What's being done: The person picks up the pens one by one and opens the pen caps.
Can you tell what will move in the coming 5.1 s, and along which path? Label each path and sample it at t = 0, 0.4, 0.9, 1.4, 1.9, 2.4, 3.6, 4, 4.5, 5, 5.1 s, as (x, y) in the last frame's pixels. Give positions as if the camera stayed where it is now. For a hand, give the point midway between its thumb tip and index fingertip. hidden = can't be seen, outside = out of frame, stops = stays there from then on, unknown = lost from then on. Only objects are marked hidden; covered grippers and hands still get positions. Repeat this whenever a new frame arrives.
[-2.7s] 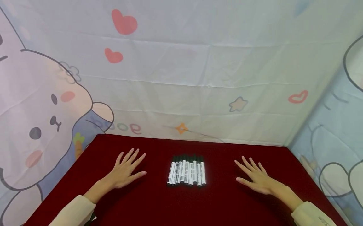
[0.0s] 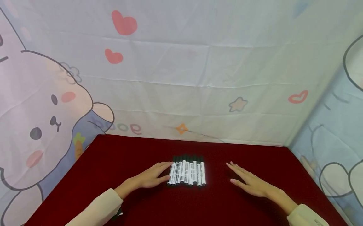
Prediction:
white marker pen: (171, 173) (171, 173) (171, 173) (171, 173) (168, 174) (162, 175) (174, 181) (178, 186) (182, 188) (184, 187) (184, 186)
black pen cap: (174, 159) (174, 159) (174, 159) (174, 159) (173, 160) (169, 161) (191, 172) (198, 181) (202, 183) stops
left hand: (171, 166) (172, 167) (172, 166) (171, 167) (169, 169) (164, 170) (175, 177) (179, 182) (182, 183) (184, 181) (184, 180)
right hand: (225, 167) (223, 166) (220, 167) (220, 169) (219, 170) (220, 170) (213, 172) (208, 173) (206, 176) (202, 177) (201, 177)

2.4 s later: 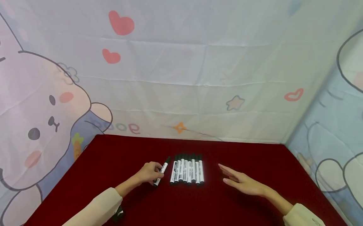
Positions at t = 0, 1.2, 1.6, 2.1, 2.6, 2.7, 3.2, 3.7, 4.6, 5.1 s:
white marker pen: (161, 174) (172, 180) (177, 185) (180, 186) (183, 185) stops
black pen cap: (168, 159) (189, 170) (196, 179) (200, 181) (201, 181) (201, 181) (201, 184) stops
left hand: (163, 169) (174, 175) (177, 180) (180, 181) (183, 179) (182, 179) (183, 178) (186, 179) (186, 184) (186, 184)
right hand: (218, 168) (212, 170) (206, 171) (204, 174) (200, 175) (199, 175) (197, 179) (195, 181) (196, 186) (196, 184)

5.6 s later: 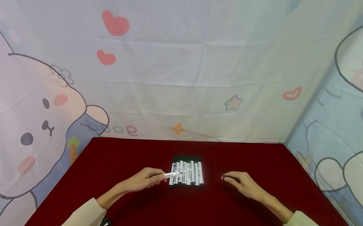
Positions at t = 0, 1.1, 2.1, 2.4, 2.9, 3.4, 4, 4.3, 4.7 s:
white marker pen: (166, 176) (168, 175) (159, 169) (158, 168) (155, 165) (154, 163) (152, 166) stops
left hand: (167, 175) (171, 171) (163, 164) (161, 164) (158, 162) (156, 159) (154, 160) stops

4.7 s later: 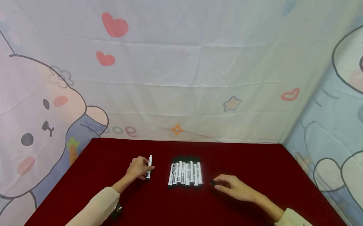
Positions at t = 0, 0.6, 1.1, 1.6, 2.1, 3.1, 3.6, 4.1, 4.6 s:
black pen cap: (213, 183) (215, 181) (218, 177) (221, 174) (225, 168) (227, 158) (226, 158) stops
left hand: (152, 163) (151, 161) (157, 157) (163, 162) (168, 167) (171, 172) (171, 170) (171, 170) (170, 173)
right hand: (210, 181) (212, 179) (215, 175) (217, 171) (221, 165) (223, 155) stops

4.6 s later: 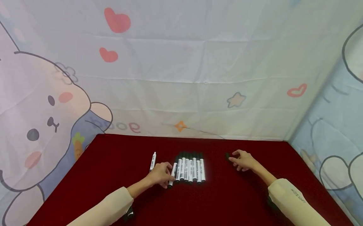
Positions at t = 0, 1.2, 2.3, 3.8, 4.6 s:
white marker pen: (172, 175) (173, 173) (185, 186) (188, 184) (187, 182)
black pen cap: (176, 159) (186, 160) (204, 180) (205, 185) (202, 183)
left hand: (173, 170) (173, 169) (184, 181) (190, 182) (189, 179)
right hand: (227, 154) (216, 167) (204, 177) (199, 184) (200, 181)

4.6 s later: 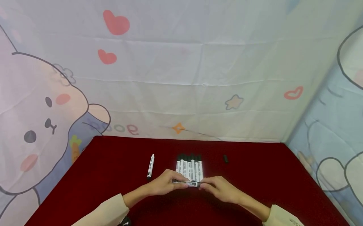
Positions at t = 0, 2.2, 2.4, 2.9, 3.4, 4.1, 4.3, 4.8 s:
white marker pen: (185, 184) (174, 182) (177, 180) (175, 178) (174, 179) (172, 179) (171, 179) (164, 174)
black pen cap: (201, 185) (221, 178) (216, 183) (216, 186) (214, 188) (214, 191) stops
left hand: (187, 181) (174, 179) (178, 178) (176, 176) (175, 175) (175, 174) (174, 174) (167, 169)
right hand: (198, 183) (214, 176) (212, 181) (210, 182) (209, 185) stops

